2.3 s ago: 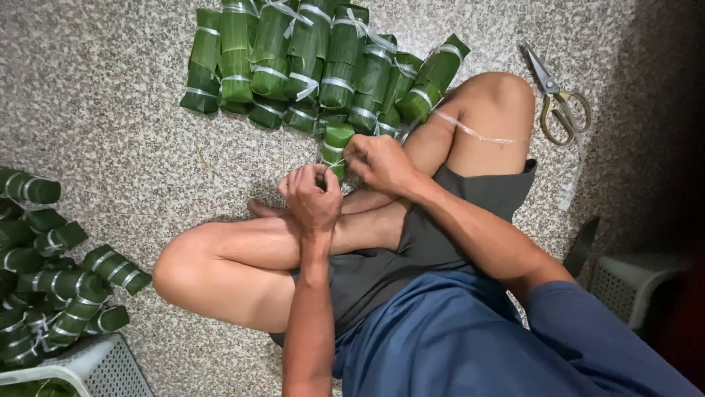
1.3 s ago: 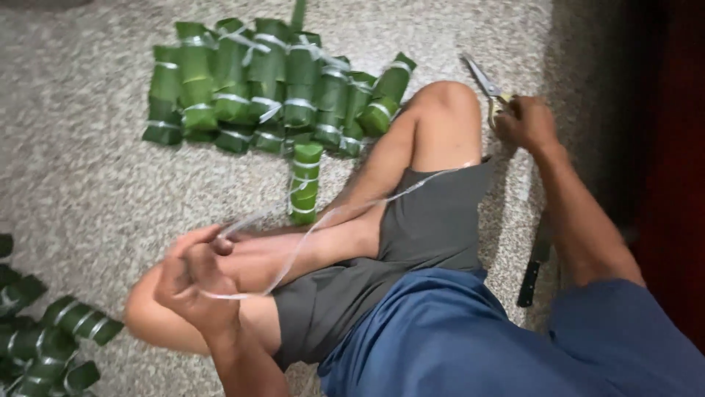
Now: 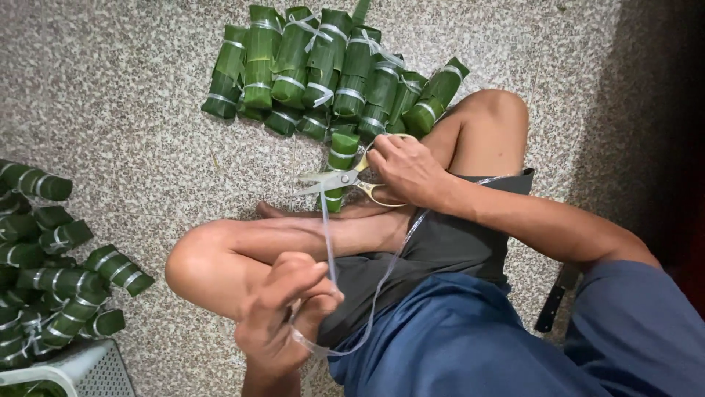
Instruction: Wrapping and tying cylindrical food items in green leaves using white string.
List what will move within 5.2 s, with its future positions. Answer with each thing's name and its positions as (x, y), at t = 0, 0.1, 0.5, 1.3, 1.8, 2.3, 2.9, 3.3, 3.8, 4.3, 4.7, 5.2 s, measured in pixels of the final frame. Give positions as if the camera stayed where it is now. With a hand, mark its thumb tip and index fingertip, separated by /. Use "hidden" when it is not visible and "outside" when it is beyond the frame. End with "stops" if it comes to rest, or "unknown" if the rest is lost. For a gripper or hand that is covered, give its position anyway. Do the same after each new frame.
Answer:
scissors with brass-colored handles: (350, 178) (352, 176) (577, 44) (571, 75) stops
green leaf-wrapped roll: (338, 172) (338, 172) (338, 172) (338, 172) (338, 161) (328, 146) (331, 117) (336, 112) (343, 110) (344, 113) (352, 123) (349, 177)
length of white string: (358, 346) (372, 321) (351, 283) (422, 196) (451, 197) (388, 123) (353, 215) (350, 218) (355, 214) (357, 213) (393, 84) (396, 96)
left hand: (337, 300)/(323, 270) (344, 317)/(326, 292) (275, 278)/(264, 262) (409, 230)/(419, 206) (354, 174)/(335, 157) (341, 163)/(336, 161) (346, 145)/(338, 135) (302, 136)/(295, 123) (337, 124)/(335, 123) (343, 134)/(304, 93) (358, 147)/(332, 112) (346, 181)/(349, 161)
right hand: (377, 186)/(375, 157) (380, 179)/(382, 160) (562, 65)/(589, 64) (434, 146)/(425, 157) (469, 122)/(454, 130) (352, 178)/(362, 148) (355, 109)/(361, 100) (358, 99)/(362, 100) (357, 104)/(364, 96) (354, 116)/(366, 84) (358, 129)/(367, 90) (408, 113)/(378, 107)

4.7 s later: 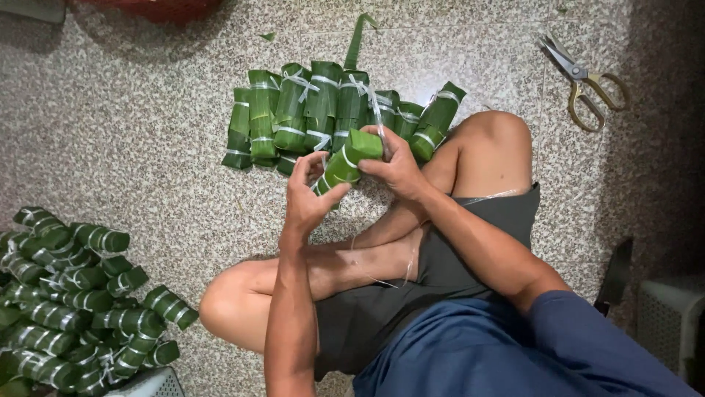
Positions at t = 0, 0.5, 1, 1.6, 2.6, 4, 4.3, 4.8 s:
green leaf-wrapped roll: (346, 164) (346, 215) (361, 226) (351, 219) (330, 234) (347, 196) (331, 212) (324, 215)
length of white string: (380, 124) (382, 136) (326, 187) (332, 220) (403, 254) (303, 194) (350, 206) (342, 210)
left hand: (352, 187)/(327, 155) (343, 221)/(347, 199) (363, 254)/(336, 200) (361, 245)/(341, 204) (368, 241)/(342, 209) (303, 192)/(312, 187) (299, 186)/(303, 192) (293, 188)/(298, 191)
right hand: (351, 170)/(357, 131) (394, 152)/(369, 147) (360, 209)/(351, 208) (365, 217)/(380, 214) (334, 244)/(348, 227) (358, 211)/(354, 197) (345, 226)/(343, 201) (340, 221)/(353, 218)

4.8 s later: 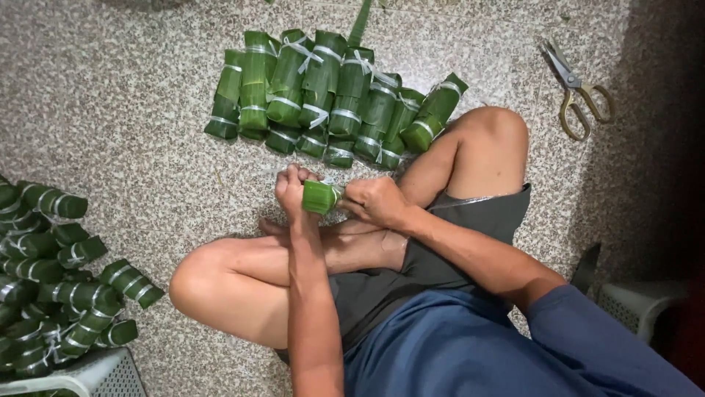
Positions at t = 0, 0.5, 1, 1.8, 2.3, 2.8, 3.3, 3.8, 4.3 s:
green leaf-wrapped roll: (321, 197) (319, 188) (340, 180) (342, 170) (344, 180) (345, 174) (342, 182) stops
length of white string: (338, 194) (337, 188) (342, 183) (348, 203) (349, 194) (361, 215) (343, 187) (345, 187) (349, 189)
left hand: (286, 167)/(291, 170) (282, 169)/(286, 174) (326, 178)/(327, 174) (342, 188)/(350, 187) (345, 193)/(341, 192) (346, 198)/(349, 202) (335, 189)/(332, 190) (343, 192)/(344, 194) (345, 190)/(342, 188)
right hand: (338, 204)/(351, 202) (331, 206)/(353, 195) (347, 184)/(361, 186) (341, 186)/(349, 190) (358, 197)/(366, 199) (349, 187)/(345, 190) (361, 192)/(366, 182) (359, 191)/(363, 182) (349, 199)/(358, 199)

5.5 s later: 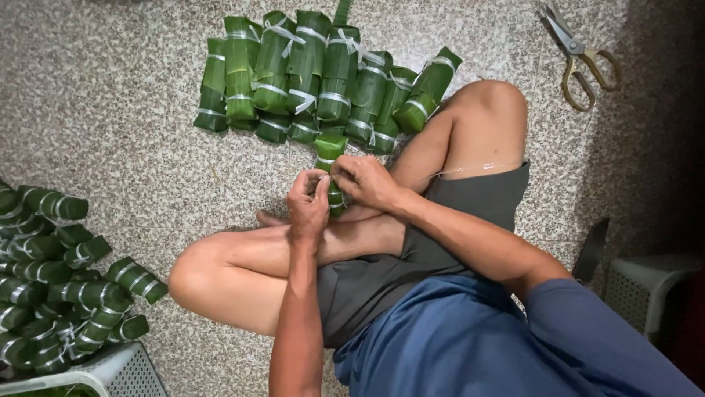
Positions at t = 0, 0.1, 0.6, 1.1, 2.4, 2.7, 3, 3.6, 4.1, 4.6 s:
scissors with brass-colored handles: (576, 53) (576, 53) (576, 53) (576, 53) (576, 53) (576, 53) (576, 53) (576, 53) (576, 58) (541, 66)
length of white string: (332, 176) (329, 175) (330, 176) (331, 177) (334, 178) (334, 177) (334, 179) (364, 202) (317, 248) (254, 250)
left hand: (327, 177)/(327, 174) (325, 177)/(327, 174) (329, 182)/(330, 183) (328, 179)/(330, 177) (331, 186)/(328, 188) (330, 191)/(327, 192) (328, 193)/(323, 196) (349, 192)/(350, 187) (216, 241)/(231, 235) (212, 275)/(190, 255)
right hand: (335, 180)/(336, 176) (334, 180)/(332, 174) (331, 179)/(341, 174) (333, 180)/(341, 175) (347, 174)/(352, 170) (345, 171)/(352, 167) (345, 168)/(354, 168) (375, 197)/(368, 171) (584, 80)/(595, 70) (542, 96)/(566, 69)

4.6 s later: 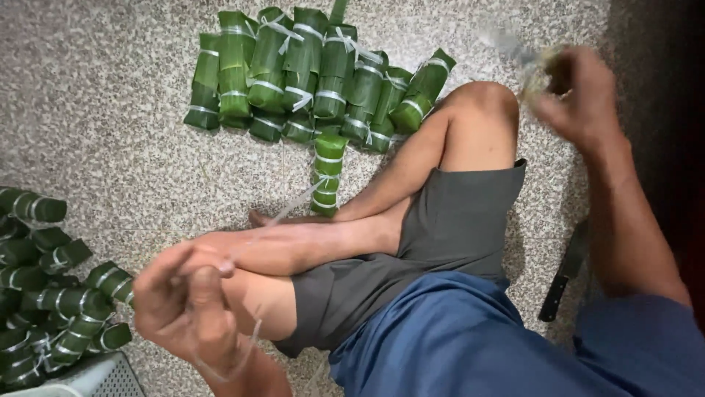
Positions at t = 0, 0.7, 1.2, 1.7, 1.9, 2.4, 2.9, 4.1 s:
scissors with brass-colored handles: (529, 62) (363, 159) (558, 100) stops
green leaf-wrapped roll: (327, 174) (327, 174) (327, 174) (327, 174) (326, 163) (233, 130) outside outside
green leaf-wrapped roll: (204, 82) (204, 82) (204, 82) (204, 82) (204, 82) (204, 82) (204, 86) (352, 155)
length of white string: (248, 243) (313, 273) (312, 193) (410, 178) (398, 156) (372, 191) hidden (354, 71)
left hand: (204, 269)/(182, 249) (261, 293)/(260, 283) (308, 219)/(308, 201) (404, 198)/(413, 196) (335, 172)/(296, 129) (243, 115)/(208, 119) (216, 115)/(188, 92) (326, 169)/(309, 144)
right hand: (531, 91)/(553, 65) (393, 161)/(395, 152) (553, 125)/(565, 131) (424, 129)/(416, 148) (449, 73)/(442, 91) (430, 88)/(428, 98) (417, 89)/(413, 104) (379, 95)/(342, 107)

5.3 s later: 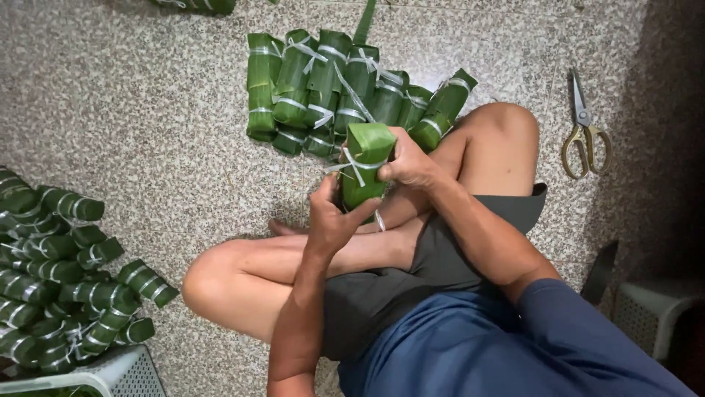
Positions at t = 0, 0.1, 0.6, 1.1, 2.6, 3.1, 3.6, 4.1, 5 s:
green leaf-wrapped roll: (365, 168) (368, 166) (373, 181) (374, 167) (373, 161) (360, 175) (360, 175) (365, 186) (363, 200)
length of white string: (355, 97) (356, 95) (366, 98) (382, 90) (381, 84) (355, 94) (363, 103) (357, 111) (337, 176)
left hand: (377, 203)/(354, 180) (378, 212)/(354, 183) (353, 185)/(349, 186) (325, 209)/(326, 215) (367, 198)/(362, 197) (349, 188)/(325, 159) (343, 181)/(342, 178) (351, 194)/(357, 177) (351, 218)/(341, 172)
right hand: (367, 179)/(351, 141) (372, 171)/(354, 141) (388, 151)/(353, 143) (391, 141)/(360, 123) (374, 131)/(370, 137) (352, 171)/(347, 154) (352, 173)/(351, 154) (360, 175)/(351, 161) (364, 189)/(360, 184)

